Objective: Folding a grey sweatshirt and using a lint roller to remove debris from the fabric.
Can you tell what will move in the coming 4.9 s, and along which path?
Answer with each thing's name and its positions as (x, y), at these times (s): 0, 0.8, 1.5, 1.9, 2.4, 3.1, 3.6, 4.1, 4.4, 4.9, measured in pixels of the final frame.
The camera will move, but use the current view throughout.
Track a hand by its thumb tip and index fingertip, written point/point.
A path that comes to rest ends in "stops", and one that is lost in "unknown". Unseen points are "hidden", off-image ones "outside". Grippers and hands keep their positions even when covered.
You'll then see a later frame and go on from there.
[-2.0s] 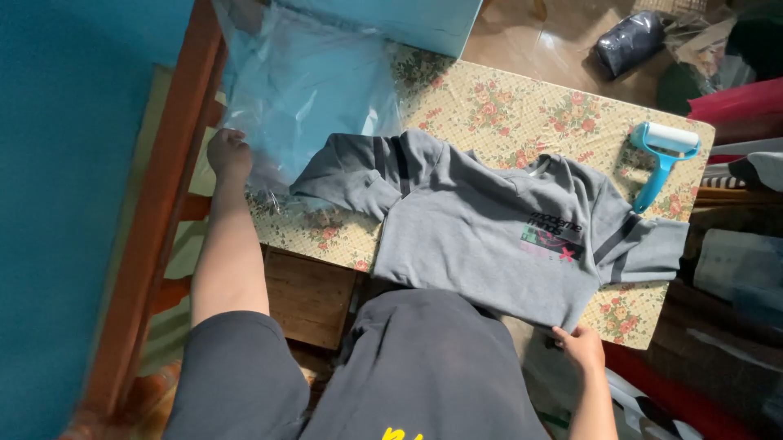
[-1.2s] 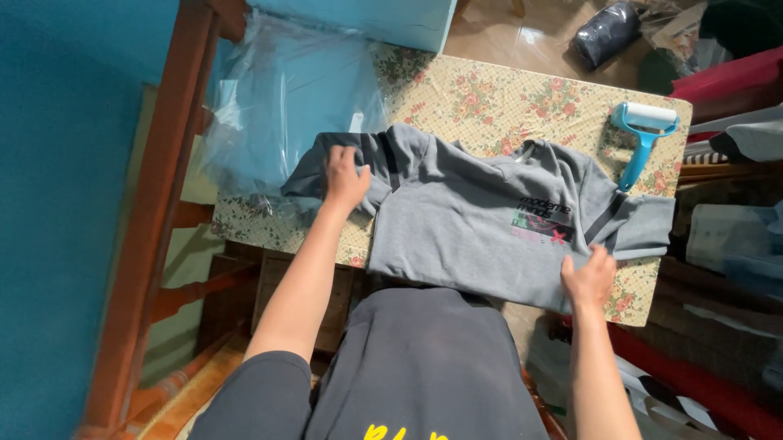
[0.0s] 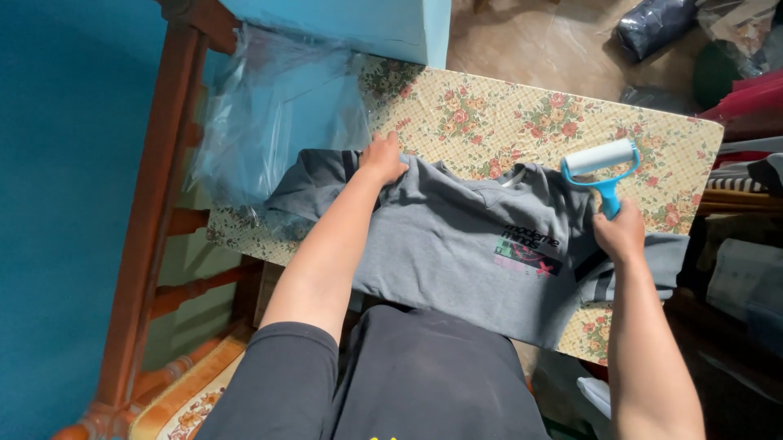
grey sweatshirt: (471, 251) (520, 188) (521, 204) (521, 204) (510, 201) (524, 204) (542, 213) (543, 215) (550, 215) (553, 214)
blue lint roller: (604, 178) (771, 52) (412, 220) (331, 177) (288, 178) (284, 173) stops
left hand: (406, 165)/(394, 141) (422, 63)/(408, 22) (418, 228)/(413, 224) (331, 185)/(329, 184) (298, 198)/(286, 190) (405, 275)/(408, 259) (448, 309)/(448, 289) (415, 323)/(412, 316) (442, 346)/(441, 335) (433, 314)/(426, 307)
right hand: (601, 214)/(609, 216) (745, 103)/(762, 83) (400, 258)/(417, 247) (385, 256)/(391, 233) (396, 175)/(407, 137) (552, 141)/(569, 138) unknown

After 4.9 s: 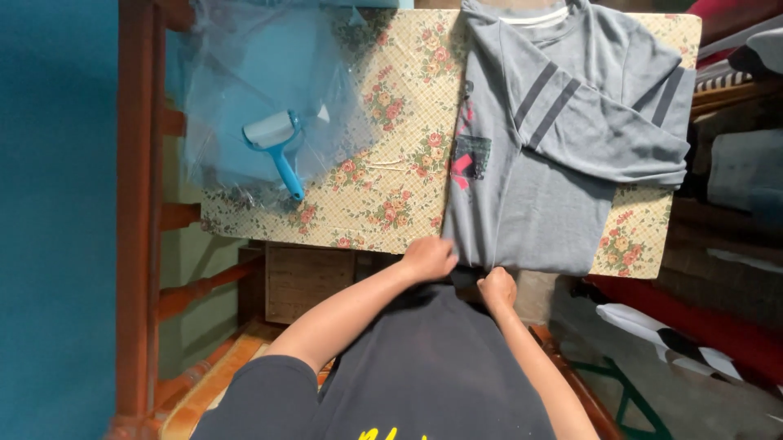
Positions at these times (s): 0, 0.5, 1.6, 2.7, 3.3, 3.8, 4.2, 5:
grey sweatshirt: (551, 147) (545, 142) (525, 155) (511, 143) (506, 147) (508, 145) (513, 129) (512, 140)
left hand: (455, 261)/(446, 256) (445, 210)/(441, 204) (459, 75)/(475, 43) (424, 7)/outside (413, 25)/(418, 24) (462, 36)/outside (474, 128)/(463, 85) (413, 241)/(401, 205)
right hand: (482, 280)/(489, 281) (478, 276)/(487, 282) (627, 160)/(652, 116) (652, 111)/(664, 128) (692, 145)/(695, 157) (697, 150)/(725, 159) (573, 158)/(602, 126) (474, 241)/(483, 242)

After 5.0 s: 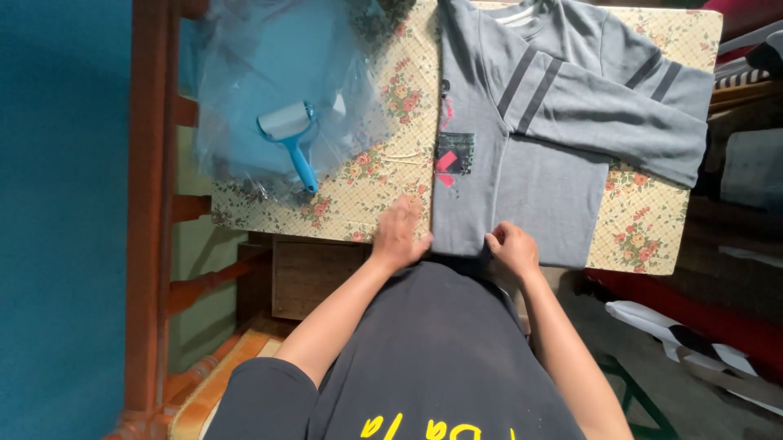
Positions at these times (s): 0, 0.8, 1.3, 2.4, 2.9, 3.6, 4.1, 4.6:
blue lint roller: (290, 138) (364, 145) (461, 176) (499, 120) (533, 67) (570, 92) (583, 121) (473, 199)
left hand: (425, 236)/(414, 200) (380, 179)/(370, 171) (459, 245)/(446, 223) (468, 215)/(472, 173) (470, 225)/(475, 166) unknown
right hand: (486, 237)/(494, 239) (444, 236)/(450, 227) (463, 210)/(473, 192) (493, 155)/(507, 135) (524, 98)/(538, 90) (555, 124)/(571, 118) (570, 153)/(583, 147) (476, 230)/(487, 220)

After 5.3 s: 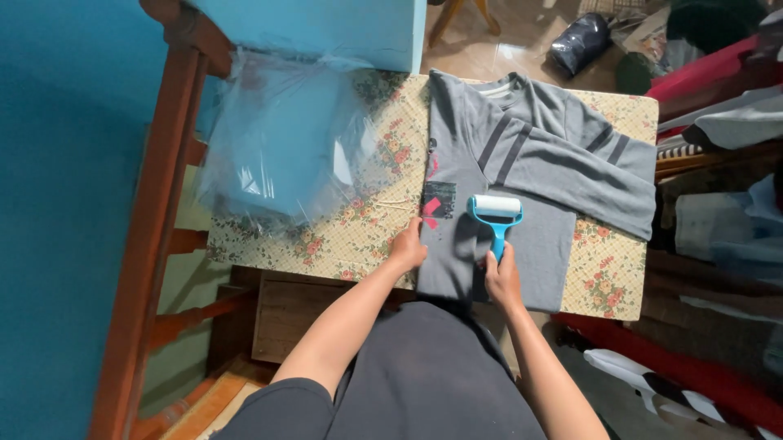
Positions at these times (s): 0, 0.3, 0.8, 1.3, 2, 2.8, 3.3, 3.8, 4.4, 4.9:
grey sweatshirt: (502, 189) (489, 198) (482, 203) (466, 197) stops
blue lint roller: (498, 222) (475, 236) (500, 250) (530, 250) (575, 206) (601, 199) (590, 205) (624, 191) (583, 182) (381, 175)
left hand: (426, 249)/(421, 221) (403, 260)/(400, 239) (430, 174)/(410, 164) (407, 119)/(407, 123) (445, 176)/(435, 143) (507, 199)/(504, 201) (532, 243)/(546, 220) (532, 246)/(548, 219) (506, 227)/(496, 217) (391, 190)/(390, 190)
right hand: (489, 252)/(495, 242) (471, 265)/(478, 251) (495, 283)/(498, 269) (523, 282)/(528, 269) (562, 230)/(572, 223) (592, 226)/(598, 220) (578, 233)/(583, 226) (606, 214)/(617, 211) (561, 218)/(576, 209) (581, 215)/(607, 202)

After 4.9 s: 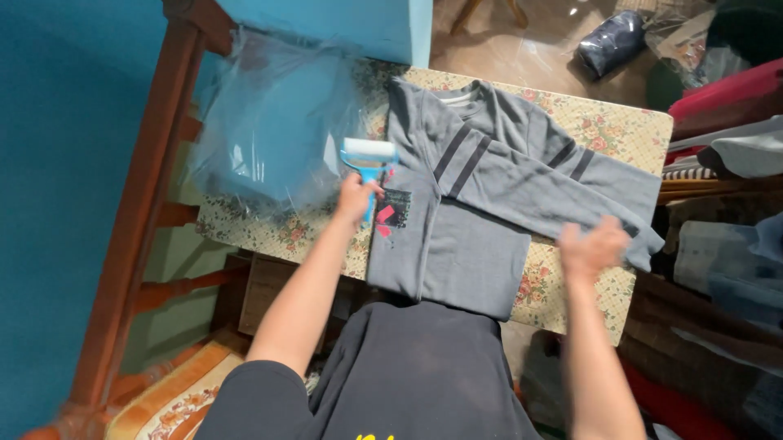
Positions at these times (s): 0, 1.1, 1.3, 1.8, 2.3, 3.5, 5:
blue lint roller: (368, 167) (314, 165) stops
left hand: (377, 184)/(376, 184) (395, 239)/(404, 243) (382, 277)/(386, 268) (379, 296)/(369, 300) (376, 297)/(370, 299) (385, 306)/(378, 303) (411, 94)/(407, 92)
right hand: (570, 229)/(599, 219) (379, 301)/(376, 289) (380, 315)/(378, 306) (405, 316)/(395, 310) (411, 262)/(409, 243) (424, 209)/(440, 185) (436, 235)/(443, 237)

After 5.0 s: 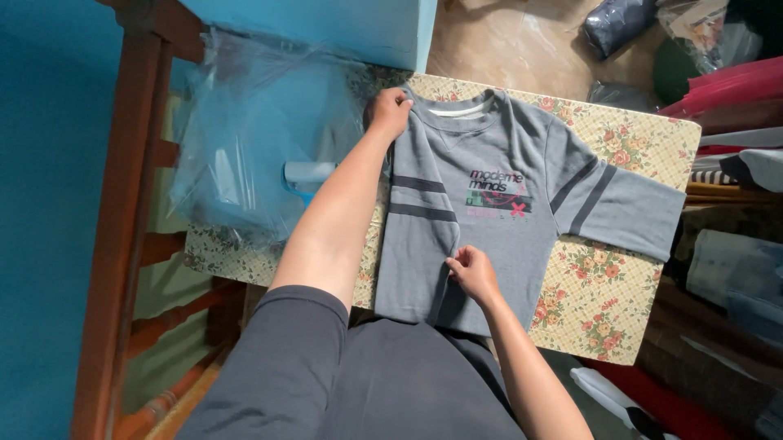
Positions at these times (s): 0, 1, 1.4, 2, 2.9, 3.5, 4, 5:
grey sweatshirt: (471, 210) (471, 213) (465, 220) (486, 205) (501, 203) (501, 212) (502, 208) (494, 219)
left hand: (412, 102)/(408, 100) (407, 180)/(383, 161) (399, 152)/(390, 147) (420, 109)/(416, 110) (398, 306)/(395, 305) (406, 328)/(405, 317) (408, 334)/(405, 322) (334, 225)/(318, 211)
right hand: (446, 260)/(453, 260) (556, 229)/(591, 208) (553, 177)/(589, 142) (625, 128)/(619, 129) (457, 284)/(465, 286) (453, 321)/(461, 320) (446, 332)/(458, 319) (433, 341)/(447, 323)

